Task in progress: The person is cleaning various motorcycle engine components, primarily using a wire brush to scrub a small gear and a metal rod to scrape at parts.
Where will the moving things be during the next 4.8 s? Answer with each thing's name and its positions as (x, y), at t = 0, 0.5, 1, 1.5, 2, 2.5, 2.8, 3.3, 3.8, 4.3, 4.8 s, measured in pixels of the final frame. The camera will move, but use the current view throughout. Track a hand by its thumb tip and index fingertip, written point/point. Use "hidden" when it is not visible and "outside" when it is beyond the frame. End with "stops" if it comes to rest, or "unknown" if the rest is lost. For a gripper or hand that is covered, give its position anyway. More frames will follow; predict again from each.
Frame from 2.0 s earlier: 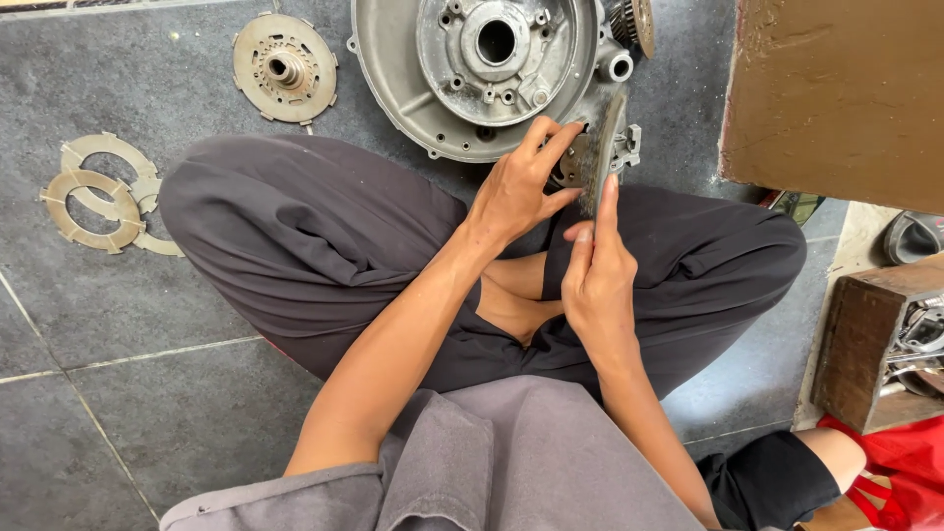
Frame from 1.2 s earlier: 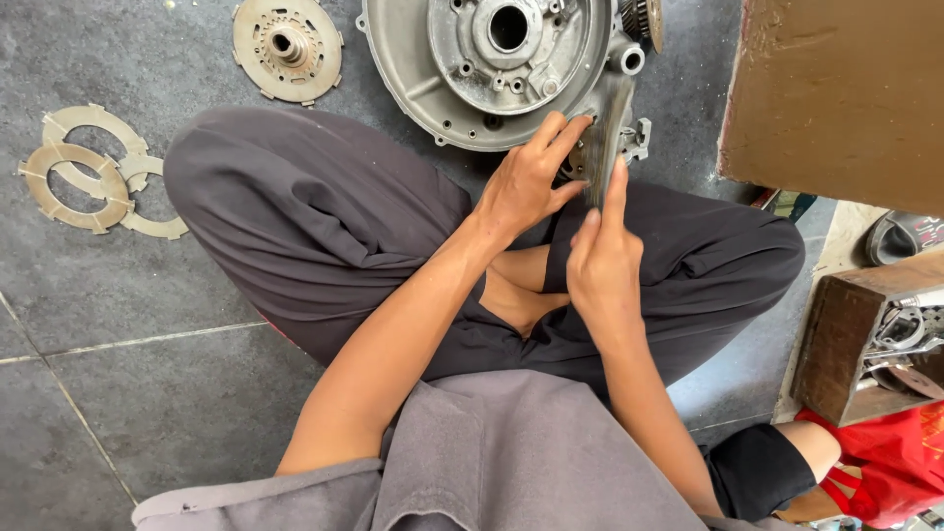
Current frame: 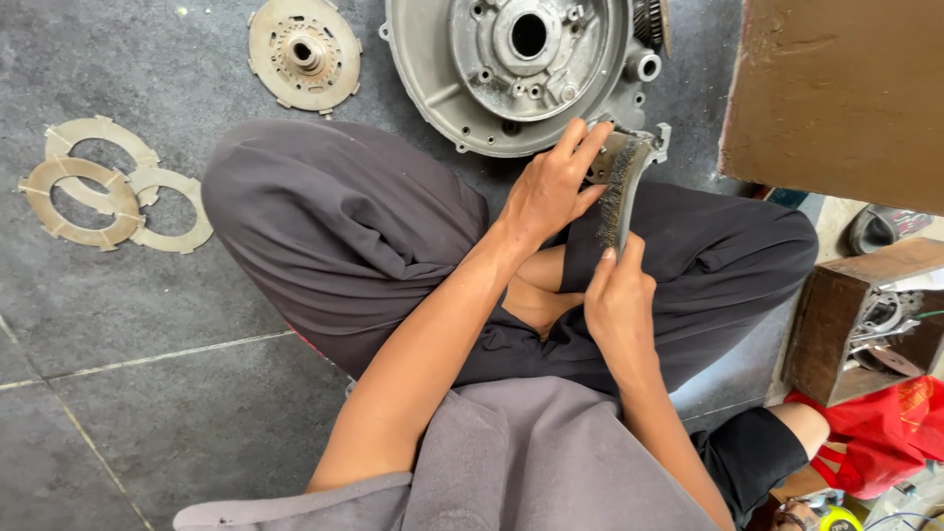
wire brush with red handle tip: (617, 218) (616, 221) (615, 218) (619, 200) (617, 184) (627, 167) (614, 218) (611, 196) (621, 180) (618, 183) (634, 228)
left hand: (599, 186)/(611, 126) (600, 185)/(608, 125) (596, 186)/(610, 127) (597, 185)/(612, 126) (594, 188)/(611, 126) (595, 184)/(614, 124) (591, 182)/(613, 122) (579, 181)/(611, 117) (585, 173)/(608, 111) (582, 173)/(607, 111) (598, 174)/(607, 112)
right hand: (614, 244)/(612, 228) (611, 246)/(611, 229) (609, 251)/(611, 230) (616, 236)/(616, 215) (613, 226)/(615, 205) (620, 215)/(618, 195) (614, 251)/(610, 233) (614, 235)/(606, 217) (622, 220)/(615, 199) (624, 226)/(615, 203) (630, 265)/(618, 243)

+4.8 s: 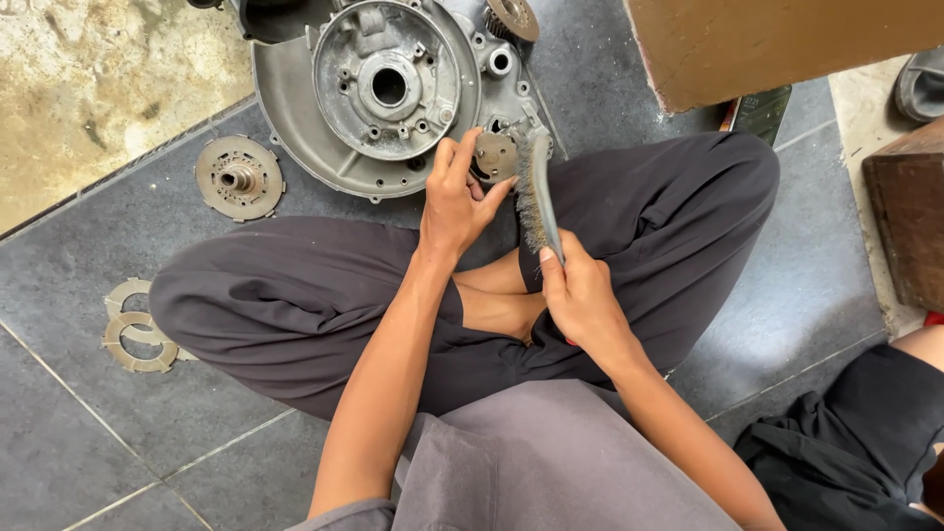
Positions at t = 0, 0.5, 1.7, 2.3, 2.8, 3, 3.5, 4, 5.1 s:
wire brush with red handle tip: (544, 218) (553, 208) (538, 205) (537, 131) (541, 165) (538, 172) (527, 159) (521, 172) (523, 181)
small metal gear assembly: (496, 153) (495, 156) (484, 151) (481, 150) (478, 146) (476, 151) (465, 164) (461, 168) (467, 163)
left hand: (507, 180)/(480, 128) (519, 177)/(479, 135) (509, 166)/(464, 130) (503, 163)/(462, 129) (502, 164)/(461, 127) (499, 165)/(461, 129) (484, 177)/(454, 141) stops
right hand: (550, 254)/(541, 236) (553, 242)/(568, 185) (536, 230)/(536, 198) (538, 169)/(540, 166) (540, 204)/(536, 206) (540, 207)/(537, 206) (530, 197)/(528, 193) (523, 209)/(526, 203) (525, 218)/(529, 209)

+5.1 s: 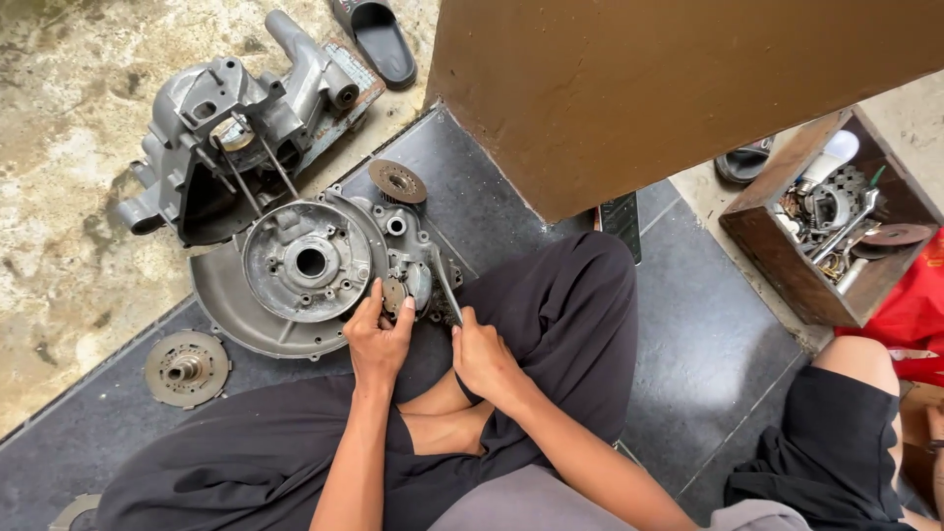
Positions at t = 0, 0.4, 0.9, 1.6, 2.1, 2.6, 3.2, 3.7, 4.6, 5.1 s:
wire brush with red handle tip: (448, 295) (447, 287) (445, 276) (447, 286) (444, 277) (451, 290) stops

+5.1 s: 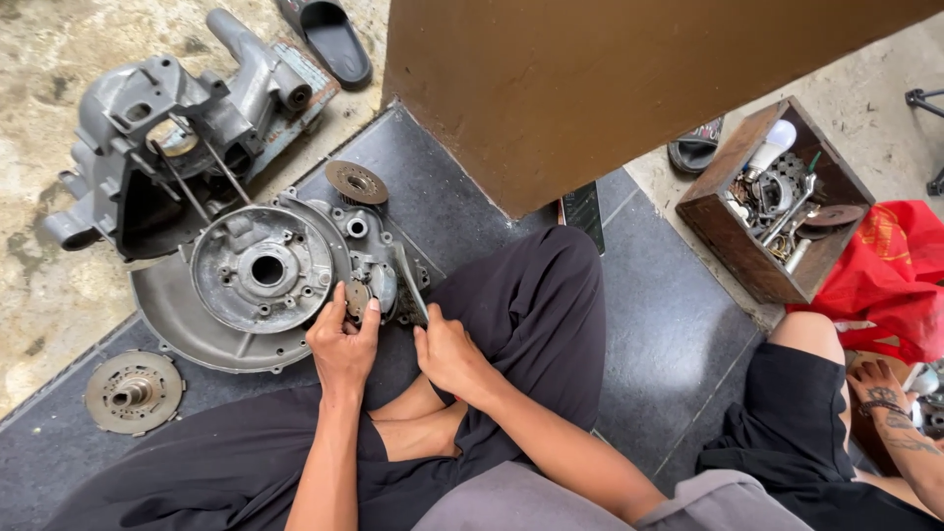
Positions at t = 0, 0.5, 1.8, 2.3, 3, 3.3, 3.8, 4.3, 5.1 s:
right hand: (421, 330)/(432, 311) (415, 322)/(429, 302) (412, 337)/(428, 308) (409, 348)/(431, 318) (411, 352)/(433, 317) (410, 346)/(432, 311) (412, 344)/(433, 310) (412, 352)/(433, 318) (415, 338)/(432, 320)

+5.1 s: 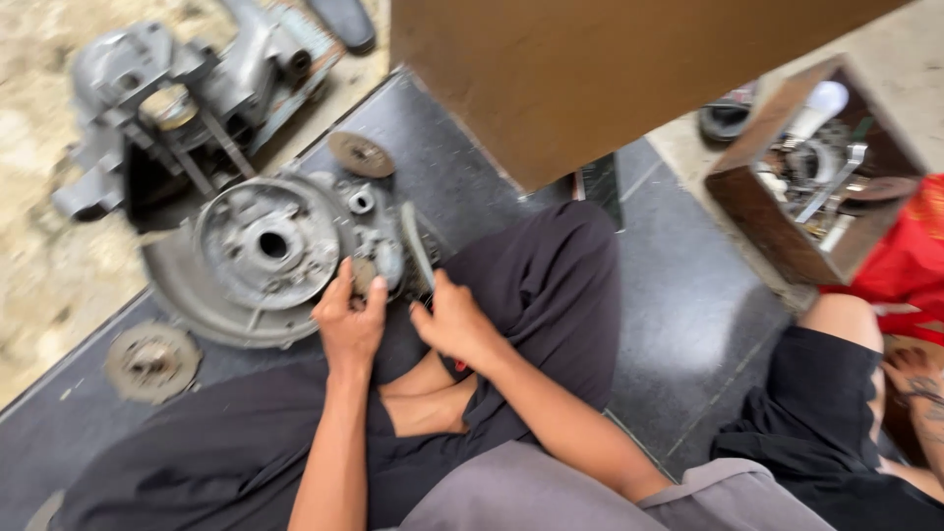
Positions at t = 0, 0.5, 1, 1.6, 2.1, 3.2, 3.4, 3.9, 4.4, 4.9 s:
wire brush with red handle tip: (422, 263) (425, 274) (430, 285) (456, 279) (445, 280) (436, 276) (433, 275) (432, 278) (431, 268) (432, 284)
right hand: (416, 310)/(433, 293) (417, 302)/(437, 285) (421, 315)/(442, 292) (449, 304)/(463, 278) (437, 313)/(450, 269) (429, 304)/(437, 270) (425, 303)/(438, 263) (428, 312)/(440, 258) (426, 310)/(437, 253) (431, 315)/(441, 263)

